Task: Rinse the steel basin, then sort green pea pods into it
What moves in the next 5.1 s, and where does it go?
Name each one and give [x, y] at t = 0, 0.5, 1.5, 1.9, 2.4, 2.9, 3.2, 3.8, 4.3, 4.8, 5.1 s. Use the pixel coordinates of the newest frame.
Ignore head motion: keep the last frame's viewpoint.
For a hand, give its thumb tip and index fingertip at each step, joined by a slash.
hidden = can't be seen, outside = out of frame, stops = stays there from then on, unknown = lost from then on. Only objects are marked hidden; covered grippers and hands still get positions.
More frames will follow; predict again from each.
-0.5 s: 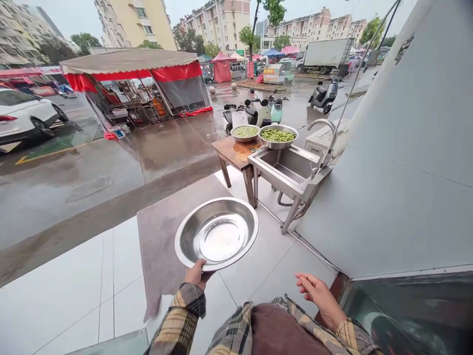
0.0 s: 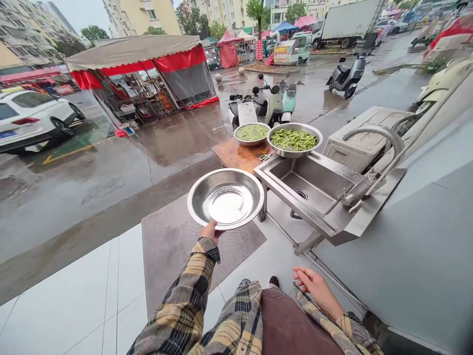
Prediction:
empty steel basin: [225, 199] [229, 158] [265, 164] [287, 168] [306, 170] [307, 166] [306, 168] [305, 173] [308, 171] [306, 174] [306, 174]
curved steel faucet: [393, 143] [393, 143] [393, 143] [393, 143] [393, 143] [391, 149] [389, 143] [382, 135] [389, 141] [391, 153] [391, 153]
left hand: [218, 223]/[214, 220] [229, 171]/[226, 171] unknown
right hand: [297, 274]/[293, 273] [288, 204]/[286, 208] [330, 166]/[331, 166] [335, 181]/[345, 177] [329, 183]/[333, 179] [337, 180]/[338, 177] [341, 153]/[342, 150] [347, 124]/[348, 121] [346, 138]/[348, 134] [327, 182]/[324, 184] [320, 188]/[322, 189]

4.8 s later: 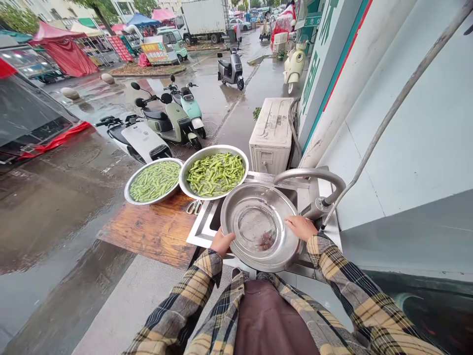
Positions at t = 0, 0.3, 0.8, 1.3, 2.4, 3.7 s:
right hand: [286, 222]/[284, 222] [282, 232]/[284, 228] stops

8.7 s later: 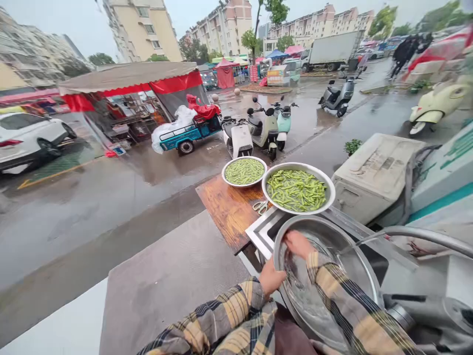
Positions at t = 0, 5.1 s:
empty steel basin: [325, 283] [271, 257]
left hand: [285, 277]/[287, 257] [243, 270]/[237, 263]
right hand: [291, 235]/[289, 235] [359, 266]/[353, 262]

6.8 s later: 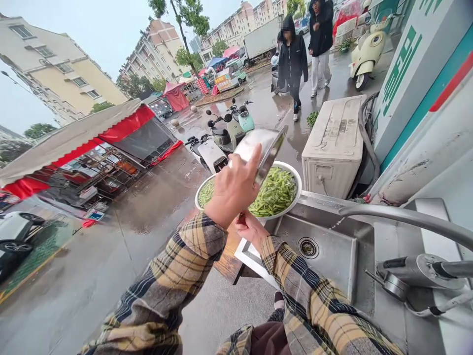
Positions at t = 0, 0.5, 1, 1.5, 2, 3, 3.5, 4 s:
empty steel basin: [259, 158] [191, 225] [201, 259] [206, 250] stops
steel basin of green pea pods: [273, 191] [273, 191] [273, 191] [267, 194] [266, 195] [264, 237] [275, 280] [278, 294]
left hand: [251, 180]/[250, 146] [177, 258]/[172, 253] [199, 288]/[192, 282] [203, 276]/[205, 275] [212, 285]/[220, 283] [227, 217]/[229, 225] [230, 258]/[232, 266] [232, 297]/[230, 299]
right hand: [238, 208]/[241, 213] [237, 236]/[237, 234] [277, 227]/[281, 226] [276, 215]/[278, 216] [273, 217]/[277, 214] [282, 271]/[287, 260] [313, 325]/[316, 311] [326, 326]/[327, 321]

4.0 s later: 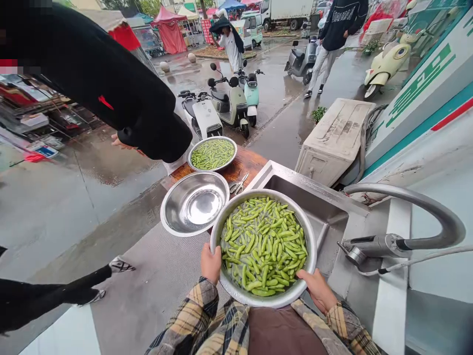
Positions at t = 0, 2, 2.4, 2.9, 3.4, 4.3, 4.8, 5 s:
steel basin of green pea pods: [263, 248] [259, 242] [257, 241] [256, 237] stops
left hand: [219, 246]/[216, 248] [215, 246]/[214, 247] [214, 245]/[214, 245] [214, 242]/[214, 238] [215, 242]/[214, 240] [215, 240]/[215, 235] stops
right hand: [297, 273]/[298, 271] [244, 222]/[246, 203] [264, 271]/[246, 237] [267, 218]/[269, 198] [269, 281]/[249, 243] [258, 231]/[252, 214] [264, 258]/[248, 231] [268, 242]/[255, 229]

